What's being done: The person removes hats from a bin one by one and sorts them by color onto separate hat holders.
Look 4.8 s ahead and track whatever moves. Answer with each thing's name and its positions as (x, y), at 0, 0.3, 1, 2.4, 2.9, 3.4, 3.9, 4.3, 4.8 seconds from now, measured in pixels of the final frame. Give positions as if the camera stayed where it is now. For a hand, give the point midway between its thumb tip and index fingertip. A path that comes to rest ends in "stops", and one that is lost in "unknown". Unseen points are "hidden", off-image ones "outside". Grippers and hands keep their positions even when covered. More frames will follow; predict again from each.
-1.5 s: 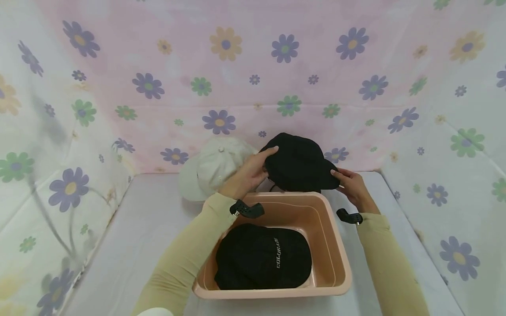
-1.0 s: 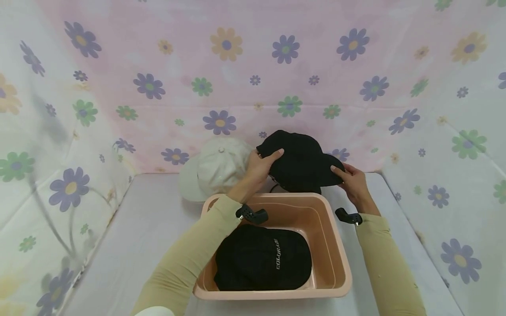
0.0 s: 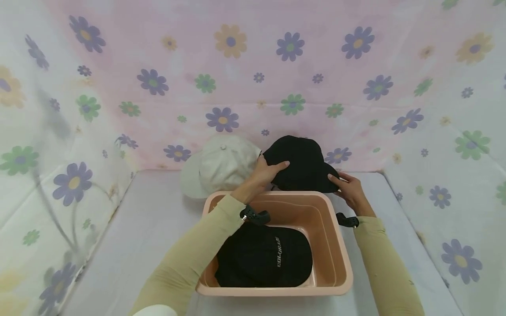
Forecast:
left hand: (270, 158) (269, 158) (267, 160) (217, 226) stops
right hand: (328, 173) (328, 173) (333, 176) (242, 238) (229, 252) (234, 256) (237, 254) (240, 254) (247, 238)

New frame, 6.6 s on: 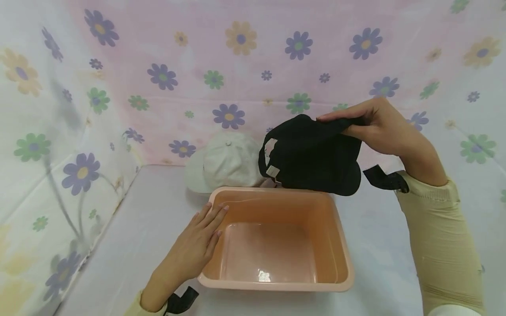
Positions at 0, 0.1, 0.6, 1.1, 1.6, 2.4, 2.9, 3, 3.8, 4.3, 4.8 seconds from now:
black baseball cap with white lettering: (310, 154) (311, 152) (306, 158) (303, 161) (303, 162) (303, 162) (303, 161) stops
left hand: (219, 219) (219, 219) (218, 219) (218, 219) (218, 219) (224, 216) (243, 159) (246, 150) (261, 146) (268, 149) (273, 146)
right hand: (324, 124) (323, 121) (304, 128) (293, 140) (294, 142) (307, 139) (326, 146) (332, 150) (336, 170) stops

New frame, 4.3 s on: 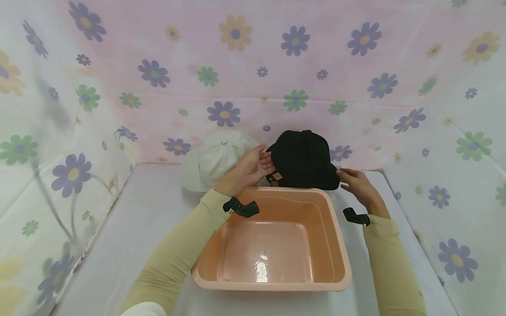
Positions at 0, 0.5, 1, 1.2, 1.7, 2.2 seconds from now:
left hand: (264, 148) (269, 145) (276, 144) (278, 151) (271, 155) (272, 153)

